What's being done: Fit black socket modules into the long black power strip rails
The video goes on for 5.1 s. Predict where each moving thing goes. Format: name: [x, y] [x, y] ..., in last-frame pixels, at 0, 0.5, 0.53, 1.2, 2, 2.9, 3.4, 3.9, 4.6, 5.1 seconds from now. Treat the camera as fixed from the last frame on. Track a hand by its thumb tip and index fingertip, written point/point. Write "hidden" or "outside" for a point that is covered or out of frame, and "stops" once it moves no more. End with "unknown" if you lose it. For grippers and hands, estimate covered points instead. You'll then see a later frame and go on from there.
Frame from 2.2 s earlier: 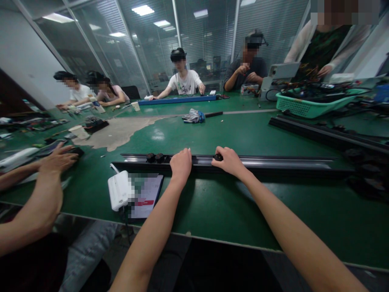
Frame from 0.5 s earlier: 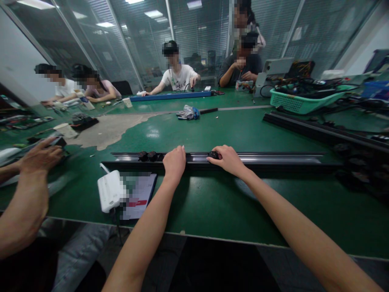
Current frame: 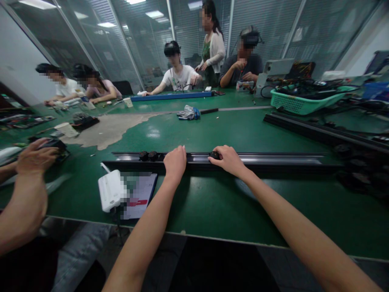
black socket module: [214, 155] [215, 155] [215, 155] [216, 155] [217, 155] [218, 155] [219, 155] [221, 155] stops
right hand: [209, 158]/[214, 157] [210, 158]/[214, 157] [210, 158]/[214, 157] [210, 157]/[214, 156] [211, 157]/[215, 156] [212, 158]/[217, 157] [213, 158]/[217, 157] [215, 158]/[219, 157] stops

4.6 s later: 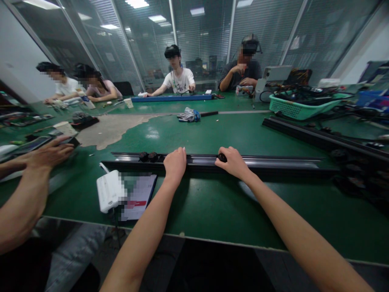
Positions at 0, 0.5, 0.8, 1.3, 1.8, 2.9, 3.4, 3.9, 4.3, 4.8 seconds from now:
black socket module: [222, 157] [222, 157] [223, 157] [224, 158] [225, 158] [227, 158] [226, 158] [228, 157] [230, 157] [232, 158]
right hand: [217, 159]/[220, 159] [217, 159]/[219, 159] [217, 161]/[221, 159] [217, 161]/[223, 159] [219, 160]/[223, 159] [221, 161]/[224, 158] [220, 161]/[224, 159] [221, 160]/[225, 159] [224, 159]/[227, 159] [226, 159]/[229, 159]

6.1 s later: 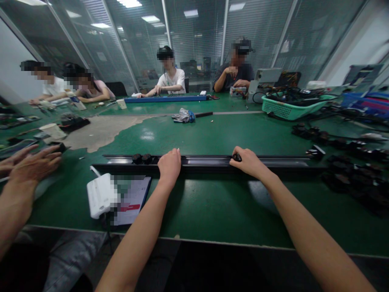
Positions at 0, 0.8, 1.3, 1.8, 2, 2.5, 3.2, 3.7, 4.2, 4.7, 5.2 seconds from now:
black socket module: [237, 157] [241, 158] [242, 158] [242, 158] [243, 158] [248, 157] [250, 157] [251, 157] [252, 157] [255, 157] [256, 157]
right hand: [231, 160]/[233, 158] [235, 161]/[238, 158] [235, 160]/[237, 159] [236, 160]/[238, 158] [237, 160]/[239, 158] [242, 160]/[246, 156] [243, 160]/[248, 156] [244, 159]/[250, 156] [245, 159]/[251, 156] [248, 159]/[254, 156] [249, 158]/[255, 156]

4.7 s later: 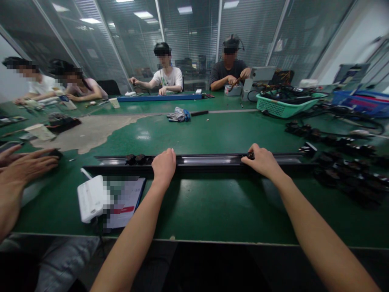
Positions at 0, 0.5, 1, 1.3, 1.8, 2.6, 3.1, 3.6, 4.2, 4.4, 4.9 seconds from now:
black socket module: [250, 156] [251, 156] [251, 155] [252, 156] [254, 155] [255, 155] [255, 154] [256, 154] [259, 154] stops
right hand: [243, 157]/[249, 154] [244, 156]/[250, 155] [244, 156]/[251, 155] [245, 156]/[252, 155] [247, 156]/[255, 154] [249, 156]/[255, 154] [249, 156]/[256, 154] [250, 156]/[256, 154] [252, 155]/[259, 154] [252, 155]/[260, 154] [254, 154]/[263, 154]

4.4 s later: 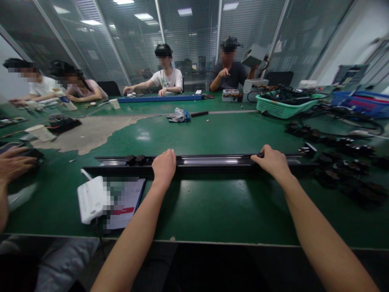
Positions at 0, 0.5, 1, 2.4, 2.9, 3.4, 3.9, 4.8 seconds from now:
black socket module: [260, 155] [262, 155] [265, 155] [271, 156] [275, 156] [277, 156] [279, 156] [281, 156]
right hand: [253, 155]/[261, 154] [254, 155]/[263, 154] [258, 155]/[267, 153] [262, 156]/[268, 154] [266, 156]/[271, 155] [269, 155]/[273, 155] [271, 155]/[275, 155] [272, 155]/[280, 154]

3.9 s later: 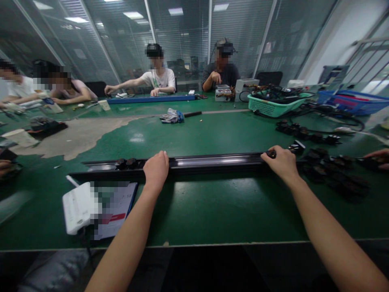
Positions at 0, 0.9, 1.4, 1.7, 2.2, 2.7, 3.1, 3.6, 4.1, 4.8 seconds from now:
black socket module: [271, 154] [273, 154] [274, 154] [276, 153] [277, 153] [278, 153] [280, 153] [281, 153] [283, 153] [285, 153]
right hand: [263, 154]/[267, 153] [264, 154]/[272, 152] [265, 154]/[271, 153] [267, 154]/[274, 153] [268, 154]/[276, 152] [269, 153]/[276, 153] [270, 154]/[277, 154] [272, 153]/[279, 154] [274, 153]/[282, 154] [276, 152]/[284, 153]

